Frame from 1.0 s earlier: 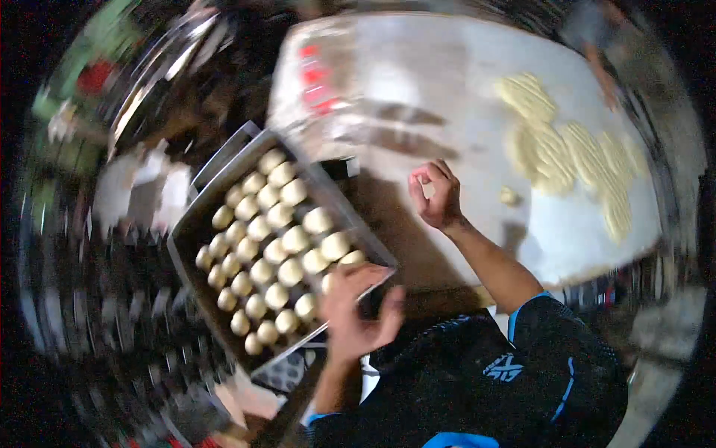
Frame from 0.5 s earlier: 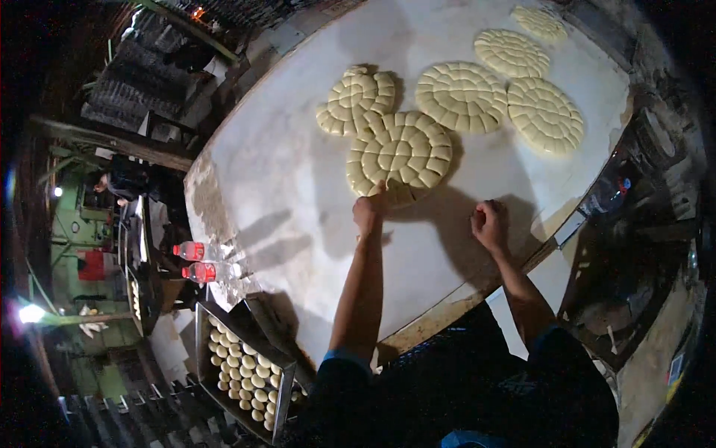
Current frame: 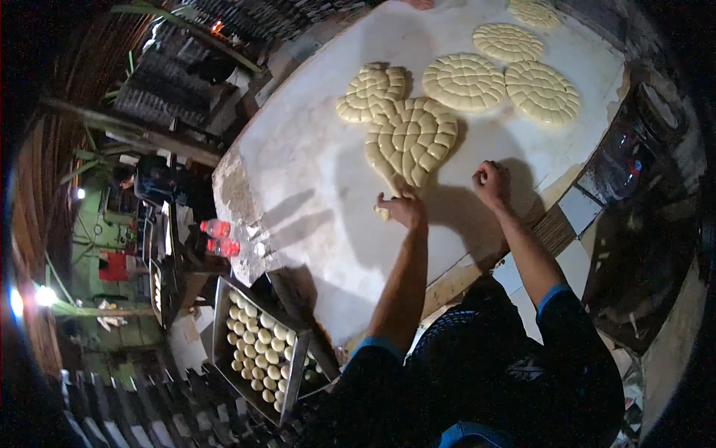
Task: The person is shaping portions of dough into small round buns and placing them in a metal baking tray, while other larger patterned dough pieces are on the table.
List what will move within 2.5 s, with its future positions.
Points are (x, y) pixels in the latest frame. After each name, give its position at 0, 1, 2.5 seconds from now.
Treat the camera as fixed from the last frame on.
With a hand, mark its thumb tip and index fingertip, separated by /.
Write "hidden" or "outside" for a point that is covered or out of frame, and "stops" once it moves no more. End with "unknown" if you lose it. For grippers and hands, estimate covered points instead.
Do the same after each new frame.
small round dough ball: (483, 177) (490, 192) (502, 188)
small pale dough portion: (401, 197) (338, 276) (308, 341)
left hand: (404, 188)/(379, 198) (374, 267)/(358, 260) (308, 345)/(303, 329)
right hand: (475, 173)/(480, 174) (489, 197)/(494, 191) (494, 173)/(496, 180)

